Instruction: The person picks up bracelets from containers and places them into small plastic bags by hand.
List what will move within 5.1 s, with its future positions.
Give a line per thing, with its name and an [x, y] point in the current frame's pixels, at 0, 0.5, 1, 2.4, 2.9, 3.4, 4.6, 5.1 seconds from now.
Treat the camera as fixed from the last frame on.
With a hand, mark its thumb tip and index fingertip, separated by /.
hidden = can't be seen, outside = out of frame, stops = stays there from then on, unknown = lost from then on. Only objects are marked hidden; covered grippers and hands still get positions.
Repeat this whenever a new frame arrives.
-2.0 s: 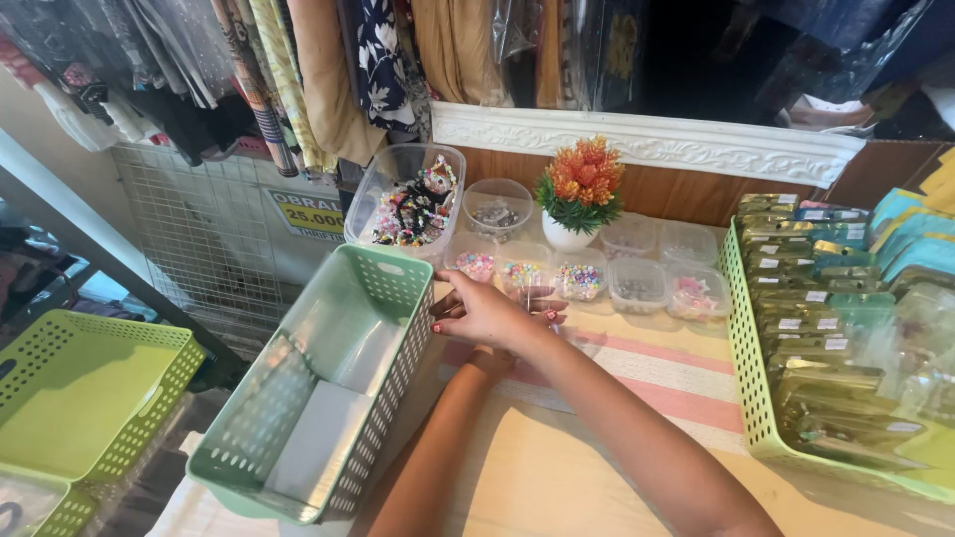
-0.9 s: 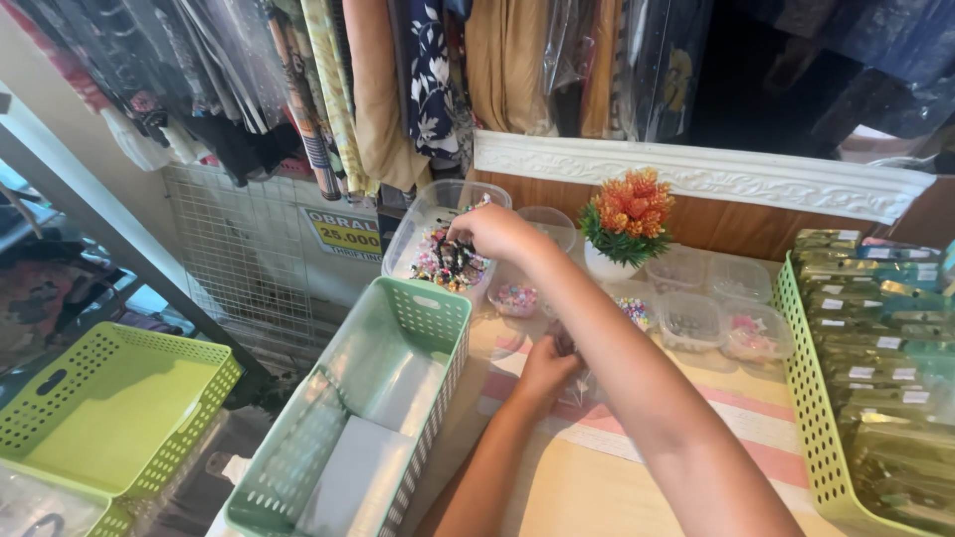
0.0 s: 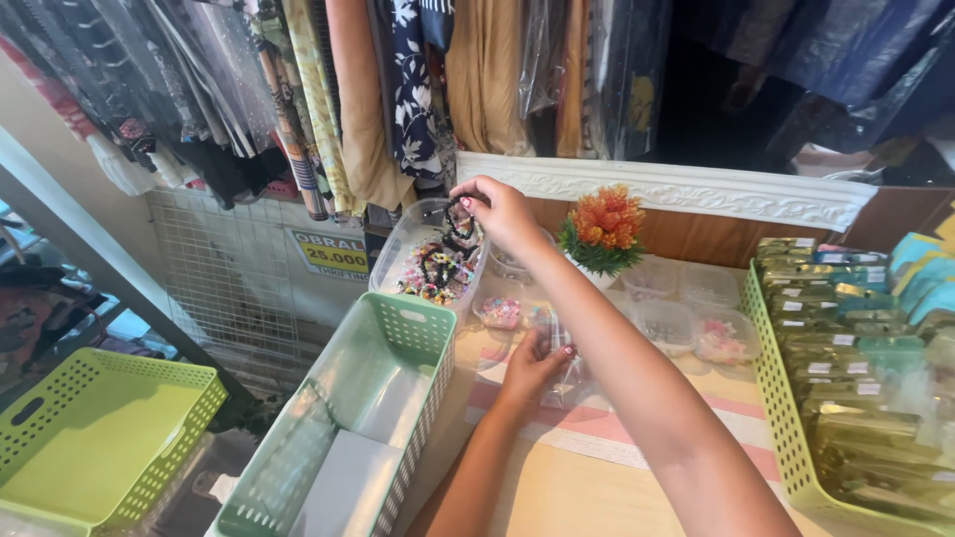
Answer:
black beaded bracelet: [466, 215] [581, 322] [604, 358] [617, 358] [615, 381] [600, 369] [579, 355] [580, 333]
small clear plastic bag: [561, 362] [555, 339] [590, 356] [606, 349] [605, 355] [602, 335] [575, 335] [576, 322]
left hand: [567, 350]/[560, 333] [542, 320]/[552, 309] [580, 350]/[576, 329] [586, 346]/[599, 341] [599, 359]/[603, 341] [579, 340]/[580, 321] [574, 339]/[561, 315] [569, 342]/[555, 318]
right hand: [463, 202]/[455, 194] [594, 301]/[584, 295] [583, 345]/[588, 330] [623, 332]/[618, 319] [620, 338]/[623, 331] [603, 348]/[611, 297] [577, 349]/[576, 332] [590, 334]/[588, 320]

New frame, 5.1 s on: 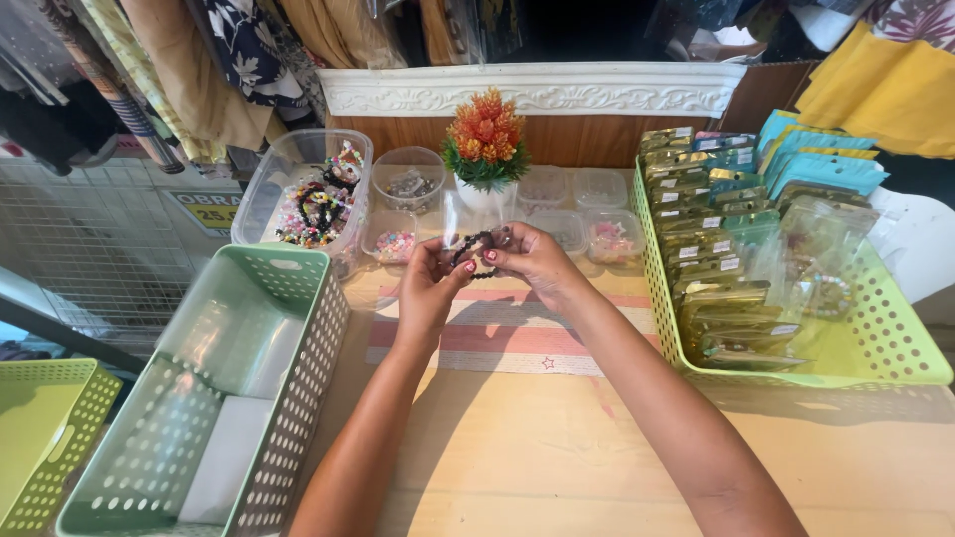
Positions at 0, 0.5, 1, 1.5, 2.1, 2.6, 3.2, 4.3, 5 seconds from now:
black beaded bracelet: [476, 255] [627, 212] [846, 311] [801, 350] hidden hidden hidden hidden hidden
small clear plastic bag: [475, 245] [625, 198] [841, 297] [805, 334] [806, 320] hidden hidden hidden hidden
small clear plastic bag: hidden hidden hidden hidden hidden hidden hidden [184, 359] [404, 250]
left hand: [470, 265]/[455, 244] [478, 276]/[476, 258] [475, 285]/[476, 268] [476, 286]/[477, 269] [480, 289]/[481, 271] [483, 291]/[481, 271] [471, 277]/[470, 257] [486, 275]/[484, 260] [359, 246]/[411, 230]
right hand: [489, 254]/[487, 240] [644, 217]/[649, 191] [864, 315]/[872, 293] [785, 353]/[797, 330] [812, 350]/[809, 308] [844, 326]/[861, 298] [379, 323]/[366, 305] [230, 392]/[221, 386] [430, 227]/[436, 223]

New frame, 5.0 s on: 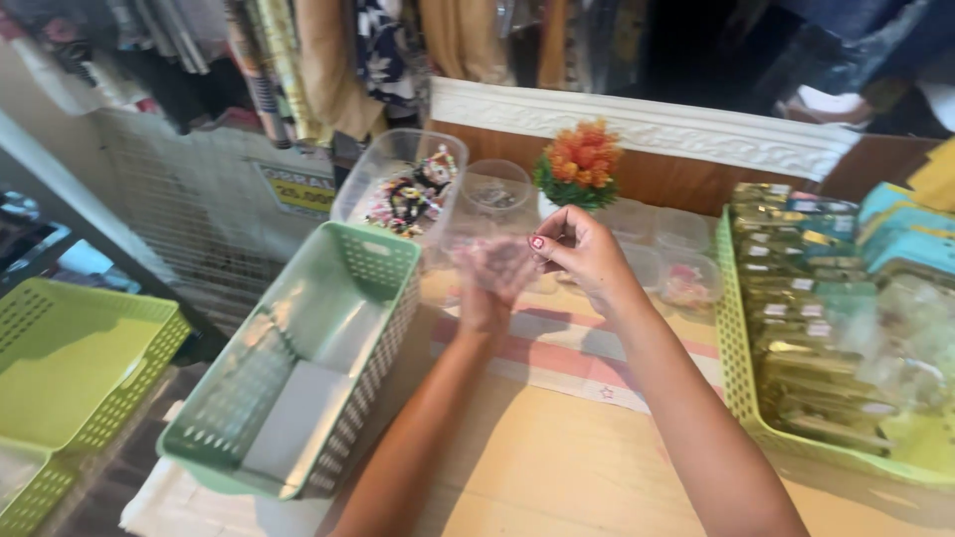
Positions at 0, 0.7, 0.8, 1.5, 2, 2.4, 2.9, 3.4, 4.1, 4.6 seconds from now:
yellow and pastel beaded bracelet: hidden hidden hidden hidden hidden hidden hidden [408, 207] [405, 168] [504, 273]
small clear plastic bag: [500, 260] [542, 265] [545, 267] [559, 301] [556, 336] [566, 319] [533, 317] [537, 319] [543, 322] [532, 316]
left hand: [456, 249]/[506, 241] [518, 268]/[514, 249] [524, 272]/[521, 253] [553, 287]/[555, 270] [546, 283]/[562, 287] [559, 312]/[567, 285] [555, 319]/[551, 303] [555, 312]/[549, 287] [554, 312]/[547, 282] [530, 290]/[524, 269]
right hand: [533, 242]/[540, 240] [564, 265]/[566, 225] [556, 270]/[559, 241] [569, 293]/[574, 285] [566, 336]/[566, 331] [558, 294]/[551, 286] [464, 226]/[468, 212] [423, 212]/[400, 195] [407, 155]/[401, 140] [508, 248]/[497, 238]

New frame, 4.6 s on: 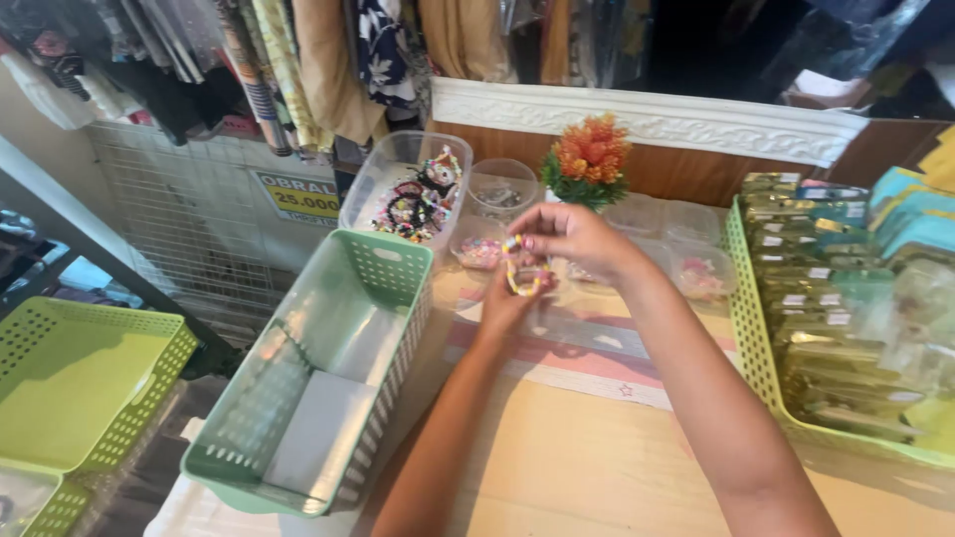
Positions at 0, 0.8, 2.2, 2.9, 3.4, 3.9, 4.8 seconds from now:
yellow and pastel beaded bracelet: [524, 267] [551, 270] [555, 272] [599, 239] [598, 247] [579, 265] [594, 242]
small clear plastic bag: [549, 310] [548, 288] [528, 258] [569, 276] [569, 287] [564, 288] [569, 277]
left hand: [547, 283]/[539, 263] [536, 273]/[533, 254] [502, 254]/[513, 255] [545, 286]/[547, 277] [546, 285]/[545, 272] [543, 274]/[550, 275] [558, 292]/[546, 264]
right hand: [526, 242]/[515, 232] [561, 257]/[557, 244] [557, 254]/[556, 249] [610, 215]/[615, 207] [609, 229]/[613, 218] [589, 262]/[591, 247] [602, 220]/[611, 216]

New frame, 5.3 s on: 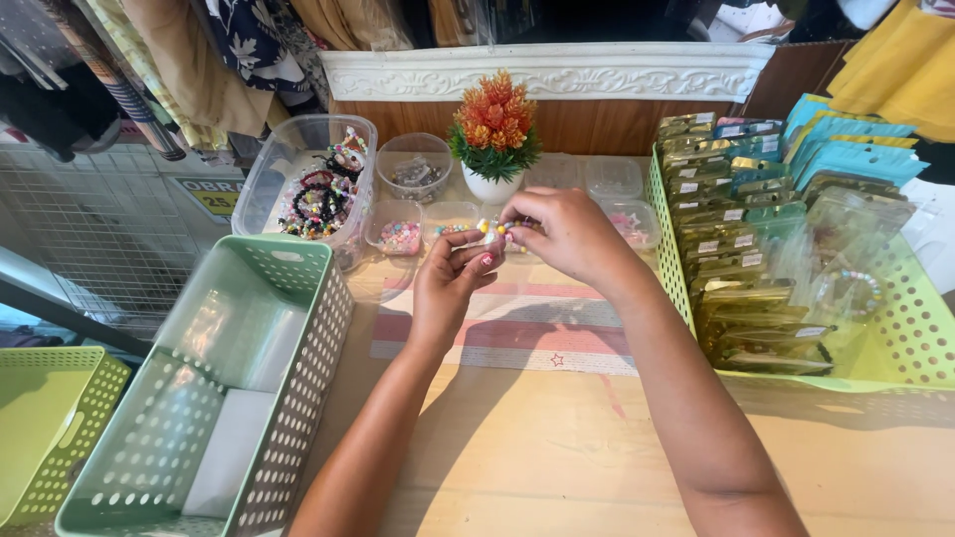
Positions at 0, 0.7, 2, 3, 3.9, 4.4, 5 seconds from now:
yellow and pastel beaded bracelet: [495, 234] [518, 252] [512, 211] [500, 252] [477, 251] [480, 238] [488, 253]
small clear plastic bag: [501, 260] [519, 273] [507, 297] [500, 273] [476, 258] [462, 252] [487, 262]
left hand: [486, 256]/[479, 236] [494, 267]/[488, 245] [476, 255]/[466, 248] [486, 254]/[474, 230] [485, 252]/[478, 239] [467, 243]/[452, 220] [482, 254]/[472, 230]
right hand: [510, 232]/[508, 217] [516, 236]/[516, 232] [515, 191]/[520, 188] [506, 261]/[498, 245] [498, 240]/[495, 175] [494, 230]/[487, 200] [501, 255]/[491, 231]

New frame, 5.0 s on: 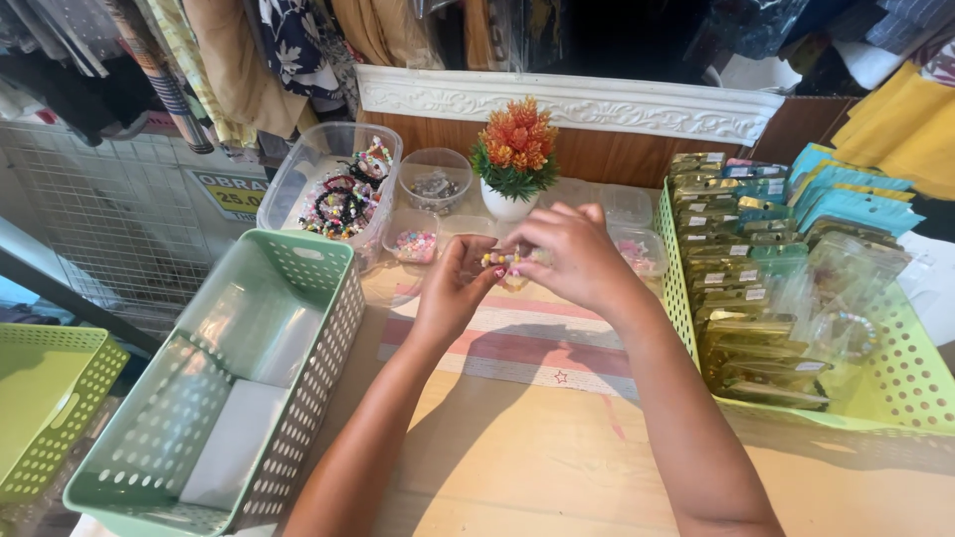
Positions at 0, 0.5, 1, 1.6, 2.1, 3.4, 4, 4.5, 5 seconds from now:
yellow and pastel beaded bracelet: [504, 268] [527, 300] [503, 313] [508, 320] [509, 291] [509, 265] [501, 258] [522, 261] [822, 290]
small clear plastic bag: [503, 277] [526, 303] [505, 316] [508, 320] [509, 285] [503, 263] [498, 255] [521, 258] [824, 285]
left hand: [497, 270]/[490, 246] [498, 266]/[513, 255] [498, 270]/[507, 263] [511, 305]/[516, 260] [504, 285]/[491, 232] [489, 262]/[481, 241] [496, 268]/[482, 238] [497, 272]/[485, 244] [507, 295]/[507, 273]
right hand: [518, 271]/[511, 248] [525, 285]/[526, 271] [517, 310]/[505, 291] [516, 297]/[498, 277] [514, 288]/[508, 270] [512, 258]/[510, 202] [513, 252]/[506, 211] [529, 248]/[520, 223] [842, 280]/[846, 260]

